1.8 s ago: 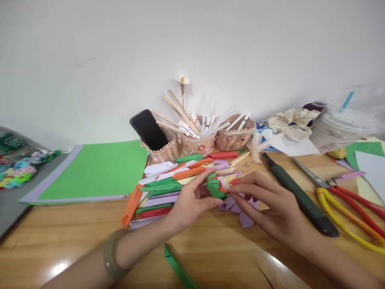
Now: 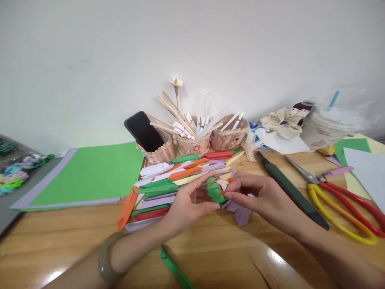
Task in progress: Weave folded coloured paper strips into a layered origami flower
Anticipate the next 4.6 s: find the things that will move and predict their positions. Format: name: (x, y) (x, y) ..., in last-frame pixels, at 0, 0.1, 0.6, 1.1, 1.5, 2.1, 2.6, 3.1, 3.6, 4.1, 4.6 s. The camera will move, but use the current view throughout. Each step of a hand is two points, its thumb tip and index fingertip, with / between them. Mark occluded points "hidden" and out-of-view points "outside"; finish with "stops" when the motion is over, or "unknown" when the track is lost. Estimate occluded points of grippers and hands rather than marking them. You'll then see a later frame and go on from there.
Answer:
green and multicoloured woven paper flower: (217, 189) (217, 190) (216, 189) (215, 189) (217, 192) (218, 192) (216, 190) (213, 185) (212, 184) (213, 186) (214, 187)
left hand: (222, 207)/(218, 171) (222, 207)/(218, 171) (221, 205)/(216, 170) (220, 205)/(215, 171) (223, 208)/(219, 175) (224, 209)/(219, 174) (222, 206)/(216, 172) (218, 199)/(213, 172) (217, 198)/(210, 172) (220, 202)/(214, 173) (219, 202)/(216, 172)
right hand: (225, 192)/(227, 201) (225, 191)/(227, 201) (225, 193)/(226, 201) (225, 195)/(224, 203) (223, 196)/(231, 205) (224, 198)/(229, 206) (224, 193)/(225, 201) (229, 189)/(223, 190) (230, 197)/(221, 190) (232, 197)/(218, 190) (235, 200)/(220, 198)

